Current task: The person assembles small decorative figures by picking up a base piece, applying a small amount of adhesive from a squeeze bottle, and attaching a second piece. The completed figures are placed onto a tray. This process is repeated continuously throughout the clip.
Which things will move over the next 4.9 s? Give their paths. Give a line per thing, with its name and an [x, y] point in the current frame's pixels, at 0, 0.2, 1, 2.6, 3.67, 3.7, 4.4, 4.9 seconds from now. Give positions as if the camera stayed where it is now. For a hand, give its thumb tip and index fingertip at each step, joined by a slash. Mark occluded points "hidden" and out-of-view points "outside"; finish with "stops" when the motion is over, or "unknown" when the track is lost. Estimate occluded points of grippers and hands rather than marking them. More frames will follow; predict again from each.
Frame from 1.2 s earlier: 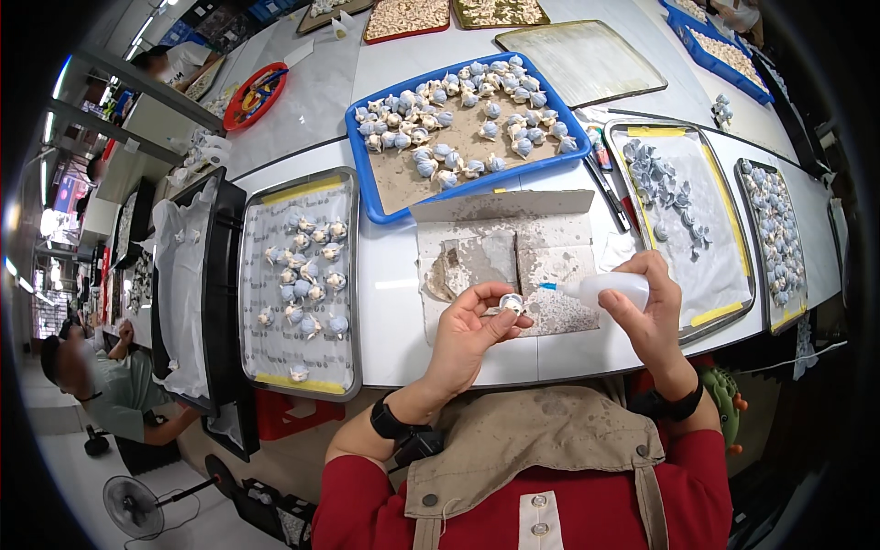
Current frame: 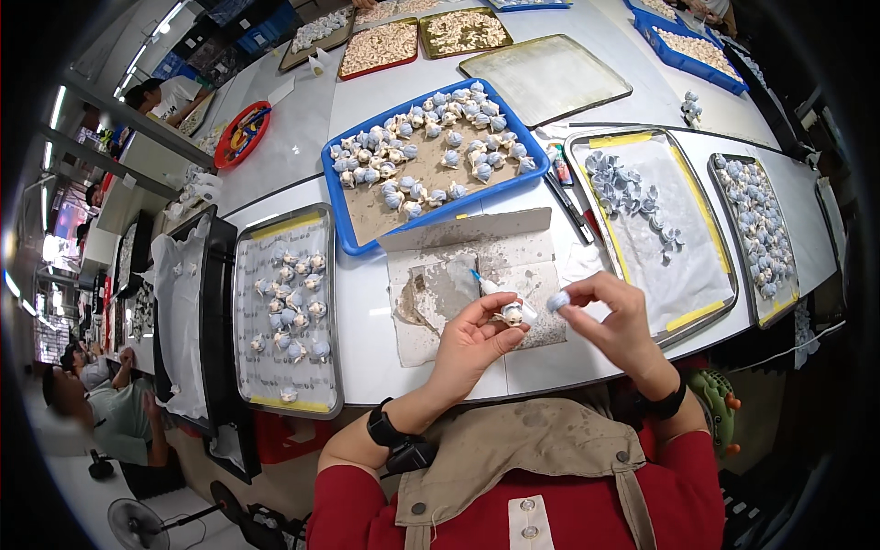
white squeeze glue bottle with blue tip: [503, 297] [503, 297] [503, 297] [503, 297] [503, 297] [503, 297] [519, 308] [578, 305]
small white and blue figure: [512, 313] [516, 320] [494, 338] [407, 318] hidden hidden [286, 282] [286, 282]
small pale blue attachment piece: [557, 301] [526, 322] [512, 342] [432, 305] hidden hidden hidden hidden
small white and blue figure: hidden hidden hidden hidden [403, 194] [407, 192] [441, 318] [485, 326]
left hand: [517, 332]/[514, 296] [522, 336]/[520, 299] [508, 354]/[512, 314] [438, 316]/[435, 289] [400, 199]/[397, 188] [404, 198]/[402, 185] [432, 331]/[441, 304] [485, 334]/[488, 308]
right hand: [565, 308]/[572, 293] [530, 334]/[539, 316] [520, 346]/[525, 308] [513, 368]/[486, 345] [540, 487]/[534, 480] [533, 488]/[528, 480] [515, 329]/[530, 295] [574, 315]/[581, 291]

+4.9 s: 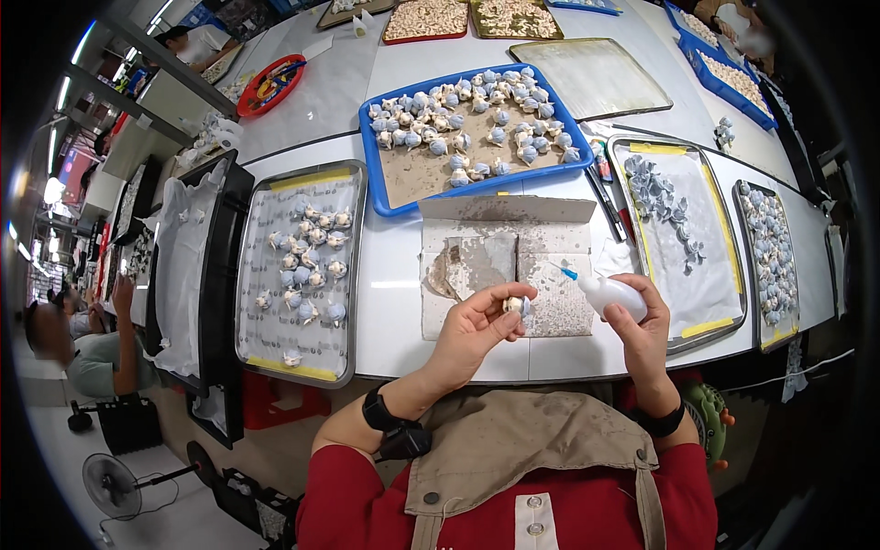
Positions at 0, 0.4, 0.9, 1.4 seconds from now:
white squeeze glue bottle with blue tip: [612, 296] [620, 308] [609, 326] [609, 323]
left hand: [516, 314]/[521, 288] [527, 319]/[528, 290] [527, 330]/[525, 299] [523, 331]/[520, 298]
right hand: [605, 306]/[612, 284] [620, 307]/[627, 291] [594, 331]/[616, 309] [593, 328]/[617, 305]

